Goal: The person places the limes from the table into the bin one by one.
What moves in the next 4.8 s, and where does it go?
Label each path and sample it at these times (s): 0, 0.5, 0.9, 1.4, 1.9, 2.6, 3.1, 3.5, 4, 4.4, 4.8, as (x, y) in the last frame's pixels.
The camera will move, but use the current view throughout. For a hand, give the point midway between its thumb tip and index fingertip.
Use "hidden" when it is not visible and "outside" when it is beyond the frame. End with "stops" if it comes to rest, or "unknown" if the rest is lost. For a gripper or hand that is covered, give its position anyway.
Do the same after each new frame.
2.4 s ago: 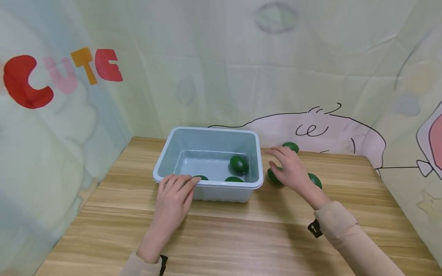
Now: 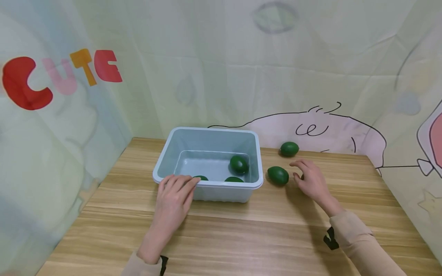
right hand: (283, 168) (287, 170) (290, 172) (291, 175) (292, 178) (293, 177) (293, 177) (294, 177) (294, 176) stops

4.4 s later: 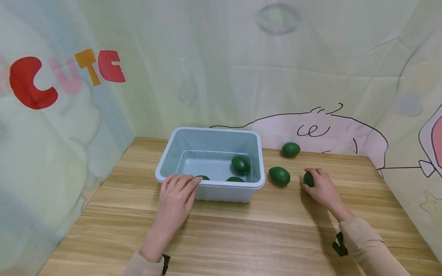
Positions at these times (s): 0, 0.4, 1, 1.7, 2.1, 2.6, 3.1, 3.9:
green lime: (309, 179) (309, 177) (306, 173) (305, 168) (304, 166) (299, 161) (295, 157) (286, 154)
right hand: (295, 176) (294, 174) (292, 170) (291, 165) (289, 163) (284, 159) (279, 155) (270, 151)

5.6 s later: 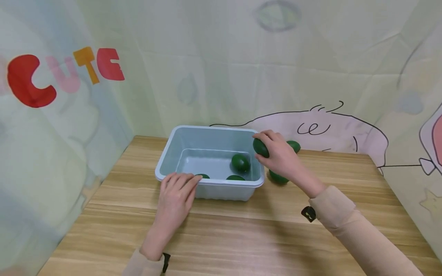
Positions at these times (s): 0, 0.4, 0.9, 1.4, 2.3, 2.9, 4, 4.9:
green lime: (261, 148) (254, 149) (250, 148) (245, 148) (237, 146) (233, 152) (207, 170) (207, 170)
right hand: (245, 146) (239, 148) (234, 147) (230, 147) (223, 147) (221, 146) (227, 148) (237, 148)

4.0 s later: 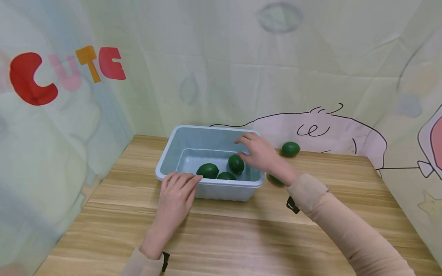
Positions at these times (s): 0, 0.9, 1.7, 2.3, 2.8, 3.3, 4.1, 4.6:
right hand: (228, 148) (237, 148) (246, 149) (252, 149) (257, 152) (256, 159) (260, 164) (261, 167)

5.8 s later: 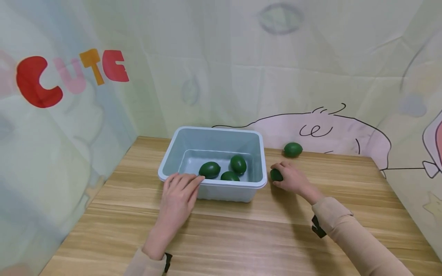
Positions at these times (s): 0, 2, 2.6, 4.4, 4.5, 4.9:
green lime: (277, 176) (277, 176) hidden (281, 166) stops

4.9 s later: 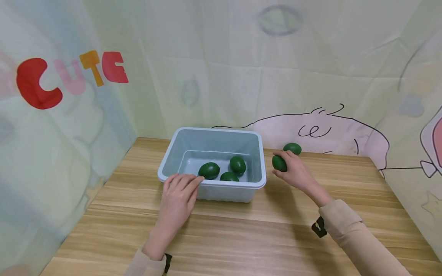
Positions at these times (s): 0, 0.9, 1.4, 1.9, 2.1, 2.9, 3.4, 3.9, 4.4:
green lime: (280, 163) (279, 162) (277, 160) (277, 159) (276, 157) (275, 154) (273, 153) (269, 150) (264, 147)
right hand: (264, 161) (264, 160) (261, 159) (261, 156) (260, 155) (259, 152) (256, 150) (253, 149) (248, 145)

